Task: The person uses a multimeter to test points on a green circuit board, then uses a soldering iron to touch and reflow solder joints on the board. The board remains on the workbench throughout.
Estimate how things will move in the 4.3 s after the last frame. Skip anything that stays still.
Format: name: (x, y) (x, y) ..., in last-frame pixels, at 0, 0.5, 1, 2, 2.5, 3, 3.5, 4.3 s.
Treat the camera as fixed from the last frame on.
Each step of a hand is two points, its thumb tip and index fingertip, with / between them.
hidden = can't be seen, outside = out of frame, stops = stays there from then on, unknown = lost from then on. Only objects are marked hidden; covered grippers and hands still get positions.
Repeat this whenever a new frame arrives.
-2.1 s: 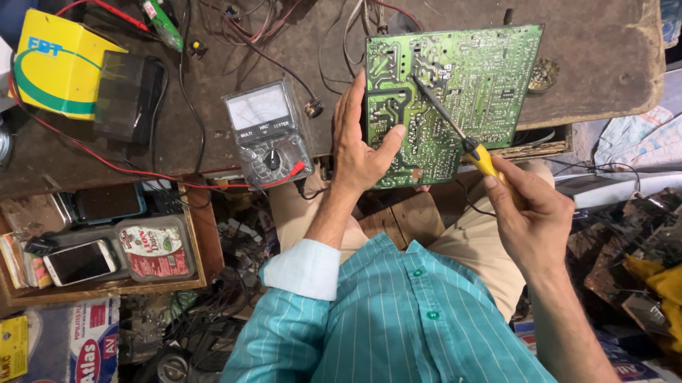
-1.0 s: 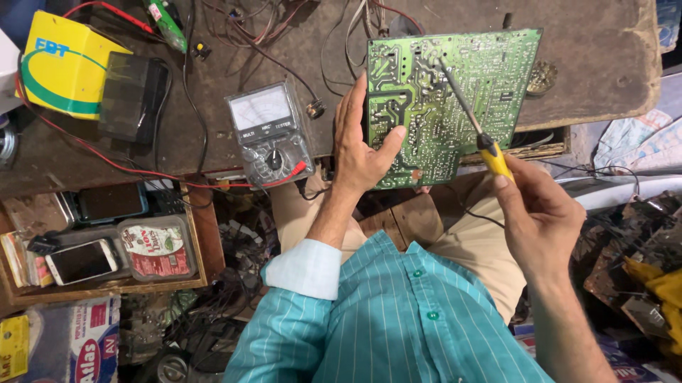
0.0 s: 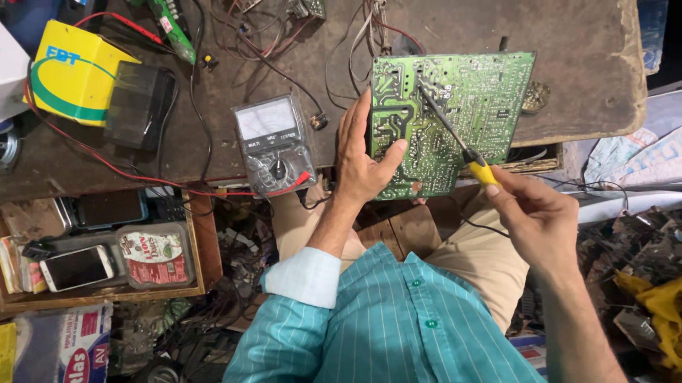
yellow-handled soldering iron: (474, 162) (473, 158) (490, 158) (455, 170) (455, 171) (453, 171) (454, 172) (449, 173)
right hand: (493, 188)/(495, 167) (494, 183)/(490, 165) (507, 187)/(511, 166) (468, 202)/(469, 180) (465, 203)/(466, 183) (465, 203)/(465, 183) (466, 203)/(466, 183) (459, 206)/(460, 188)

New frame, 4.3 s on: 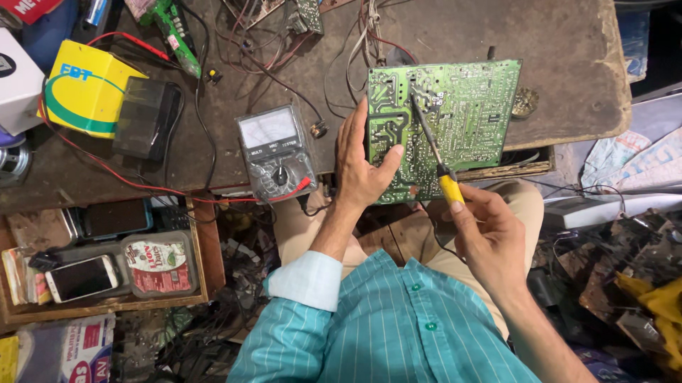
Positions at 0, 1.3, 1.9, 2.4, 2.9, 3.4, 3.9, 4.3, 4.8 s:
yellow-handled soldering iron: (445, 177) (538, 148) (468, 156) (464, 156) (464, 156) (467, 156) (462, 160) (462, 156) (464, 155)
right hand: (456, 208)/(457, 191) (549, 186)/(556, 160) (484, 183)/(492, 159) (481, 186)/(486, 162) (485, 177)/(485, 157) (485, 181)/(491, 159) (482, 184)/(484, 164) stops

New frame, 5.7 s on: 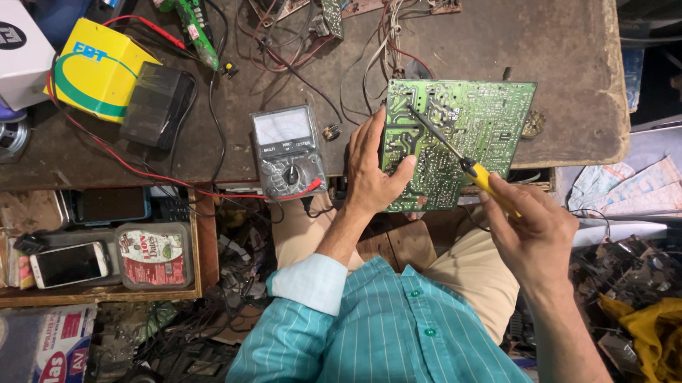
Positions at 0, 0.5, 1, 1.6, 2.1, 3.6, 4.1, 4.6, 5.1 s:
yellow-handled soldering iron: (472, 168) (469, 166) (470, 168) (591, 149) (610, 157) (488, 154) (481, 159) (595, 150) (609, 175)
left hand: (410, 159)/(381, 109) (410, 158)/(381, 108) (410, 158)/(381, 108) (408, 158)/(379, 107) (408, 158)/(379, 107) (408, 159)/(379, 109) (407, 159)/(379, 109) (405, 159)/(375, 108) (374, 111)/(371, 87)
right hand: (487, 197)/(494, 173) (485, 192)/(492, 172) (485, 192)/(494, 173) (586, 184)/(601, 170) (612, 187)/(627, 174) (514, 179)/(516, 154) (508, 179)/(505, 162) (606, 199)/(612, 177) (629, 216)/(615, 204)

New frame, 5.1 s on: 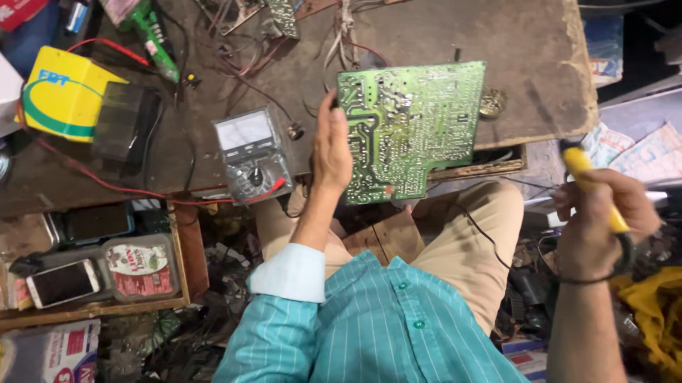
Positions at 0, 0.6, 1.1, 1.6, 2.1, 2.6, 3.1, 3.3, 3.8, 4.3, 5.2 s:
yellow-handled soldering iron: (572, 152) (495, 174) (413, 184) (402, 187) (417, 184) (431, 181) (438, 173) stops
left hand: (336, 114)/(335, 91) (333, 123)/(336, 110) stops
right hand: (594, 190)/(582, 180) (512, 213)/(507, 198) (427, 214)/(432, 198) (414, 216)/(413, 202) (435, 212)/(439, 199) (453, 206)/(455, 191) (467, 189)/(456, 174) (468, 186)/(457, 173) (469, 192)/(459, 175) stops

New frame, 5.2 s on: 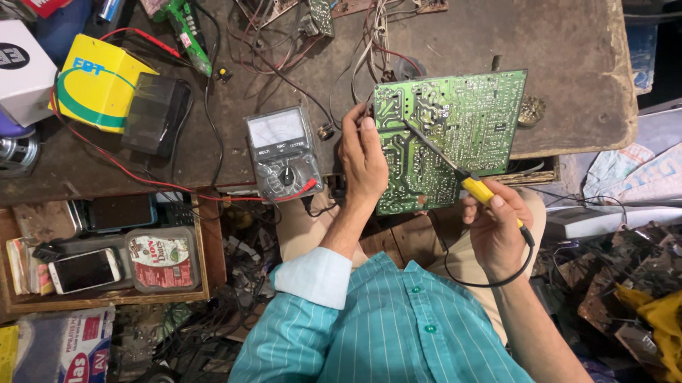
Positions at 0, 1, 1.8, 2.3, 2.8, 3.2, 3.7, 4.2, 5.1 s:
yellow-handled soldering iron: (466, 179) (465, 179) (464, 179) (492, 179) (527, 194) (530, 197) (527, 194) (526, 195) (471, 148)
left hand: (366, 121)/(365, 106) (365, 121)/(365, 106) (365, 121)/(365, 106) (363, 117)/(357, 105) (376, 78)/(380, 79) (377, 79)/(366, 90) (372, 70)/(382, 80) (369, 73)/(373, 75) (376, 78)/(383, 79)
right hand: (499, 200)/(488, 181) (498, 200)/(486, 181) (497, 200)/(485, 182) (528, 206)/(515, 185) (561, 224)/(546, 204) (564, 227)/(550, 208) (561, 225)/(546, 206) (560, 225)/(543, 206) (503, 173)/(499, 154)

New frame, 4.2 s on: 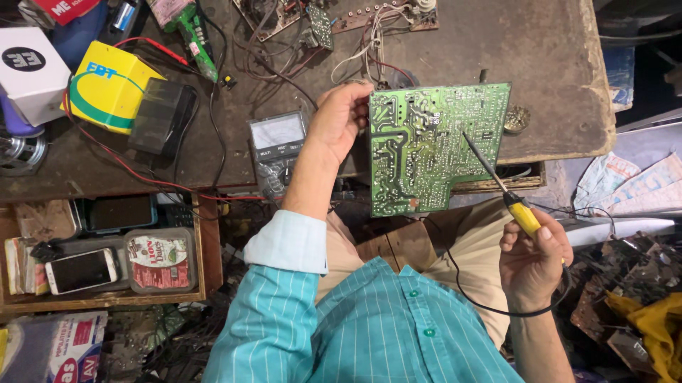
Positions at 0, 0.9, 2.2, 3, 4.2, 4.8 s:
yellow-handled soldering iron: (514, 203) (461, 157) (448, 155) (447, 155) (510, 203) (462, 206)
left hand: (365, 87)/(369, 89) (371, 91)/(379, 93) (368, 97)/(378, 96) (371, 93)/(377, 98) (365, 98)/(373, 89) (369, 136)/(363, 117)
right hand: (546, 231)/(530, 214) (491, 180)/(487, 162) (482, 172)/(471, 157) (478, 170)/(466, 158) (539, 237)/(532, 220) (477, 235)/(486, 219)

